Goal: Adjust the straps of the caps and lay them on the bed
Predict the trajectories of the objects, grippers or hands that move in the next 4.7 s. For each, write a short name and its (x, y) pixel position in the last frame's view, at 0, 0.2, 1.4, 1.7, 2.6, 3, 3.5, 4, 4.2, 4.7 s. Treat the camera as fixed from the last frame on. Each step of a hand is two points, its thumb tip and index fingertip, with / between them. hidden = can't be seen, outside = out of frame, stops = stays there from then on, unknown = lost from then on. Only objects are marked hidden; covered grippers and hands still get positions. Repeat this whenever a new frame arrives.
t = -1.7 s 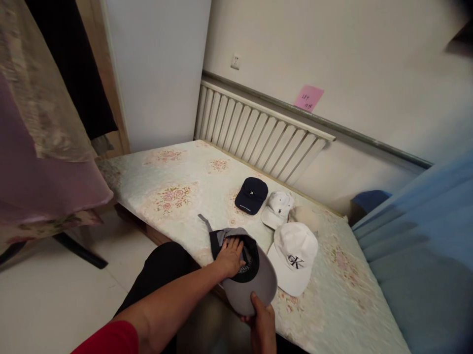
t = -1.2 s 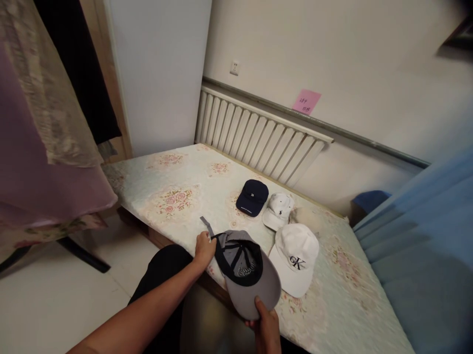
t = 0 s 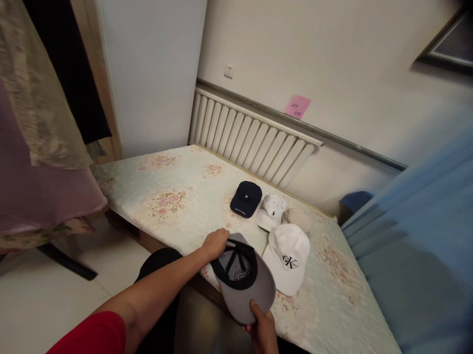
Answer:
gray baseball cap with white lettering: (244, 275) (243, 275) (228, 237) (228, 238) (227, 252) (228, 253) (229, 251) (229, 250) (230, 250) (231, 254)
left hand: (225, 243)/(228, 240) (225, 238)/(227, 232) (213, 228)/(212, 228) (212, 232)/(209, 230) (218, 257)/(213, 253) (222, 262)/(217, 258) (226, 269)/(224, 266) (224, 275)/(227, 268) (227, 280)/(238, 269) (234, 288)/(237, 281)
right hand: (253, 298)/(250, 303) (255, 298)/(252, 300) (218, 250)/(219, 242) (210, 261)/(208, 259) (230, 273)/(229, 279) (234, 277)/(234, 276) (231, 270)/(232, 272) (232, 275)/(233, 278) (234, 276)/(237, 280) (238, 277)/(241, 279)

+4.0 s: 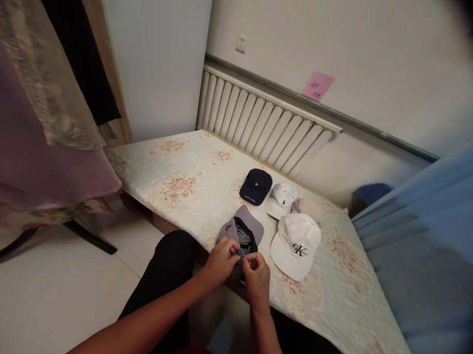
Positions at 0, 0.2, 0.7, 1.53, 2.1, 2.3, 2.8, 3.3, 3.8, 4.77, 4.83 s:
left hand: (236, 258)/(239, 252) (239, 263)/(250, 253) (246, 270)/(249, 264) (244, 261)/(245, 254) (246, 262)/(246, 255) (245, 263)/(247, 256) (244, 265)/(247, 256) (245, 260)/(243, 256) (238, 247)/(238, 250) (227, 247)/(226, 251) (226, 246)/(225, 249)

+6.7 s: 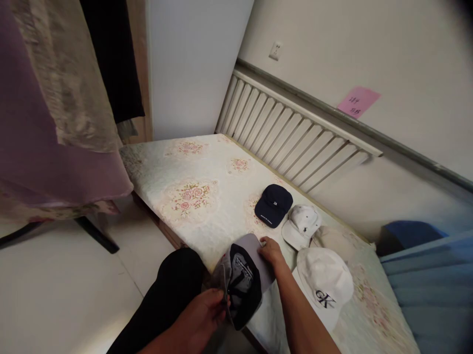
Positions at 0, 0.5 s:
gray baseball cap with white lettering: (242, 278) (253, 278)
right hand: (262, 252)/(259, 243) (282, 247)/(286, 247)

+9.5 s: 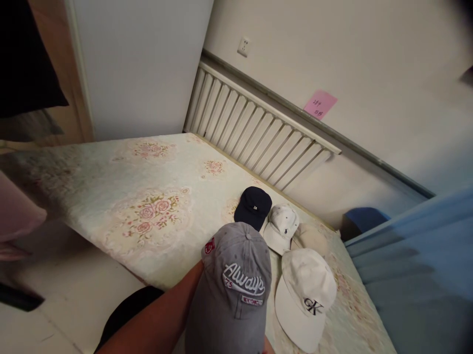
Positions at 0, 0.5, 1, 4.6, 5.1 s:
gray baseball cap with white lettering: hidden (235, 293) (263, 267) (262, 263) (262, 263)

